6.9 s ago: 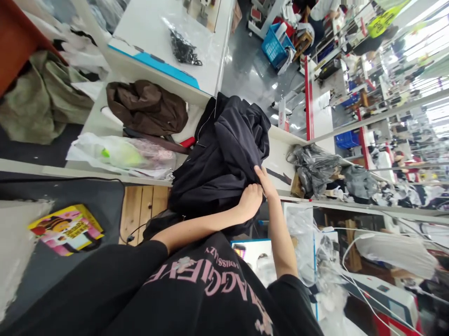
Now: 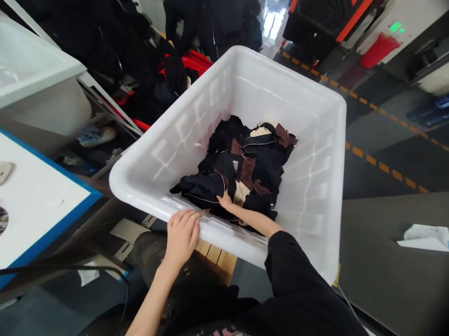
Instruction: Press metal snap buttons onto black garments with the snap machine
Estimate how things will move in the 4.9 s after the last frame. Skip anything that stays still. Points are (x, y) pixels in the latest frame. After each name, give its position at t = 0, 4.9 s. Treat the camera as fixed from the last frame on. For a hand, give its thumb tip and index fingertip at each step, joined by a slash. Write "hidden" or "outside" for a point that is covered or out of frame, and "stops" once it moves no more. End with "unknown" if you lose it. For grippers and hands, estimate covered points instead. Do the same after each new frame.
right hand: (217, 195)/(219, 194) outside

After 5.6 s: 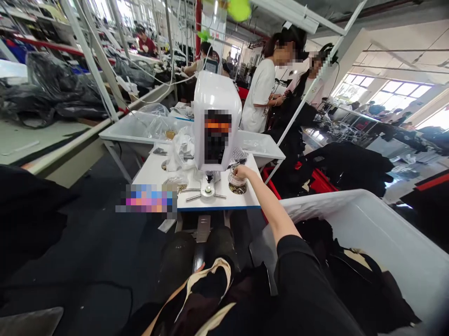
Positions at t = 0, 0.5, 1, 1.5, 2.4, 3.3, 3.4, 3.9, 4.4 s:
black garment with cream and brown lining: hidden (219, 317) (218, 320) (218, 320) (218, 320) (218, 320) (218, 320) (205, 327) (199, 318)
metal snap button: hidden (238, 169) (231, 234) (224, 249) (221, 253) (220, 256) (218, 256) (211, 185) (208, 186)

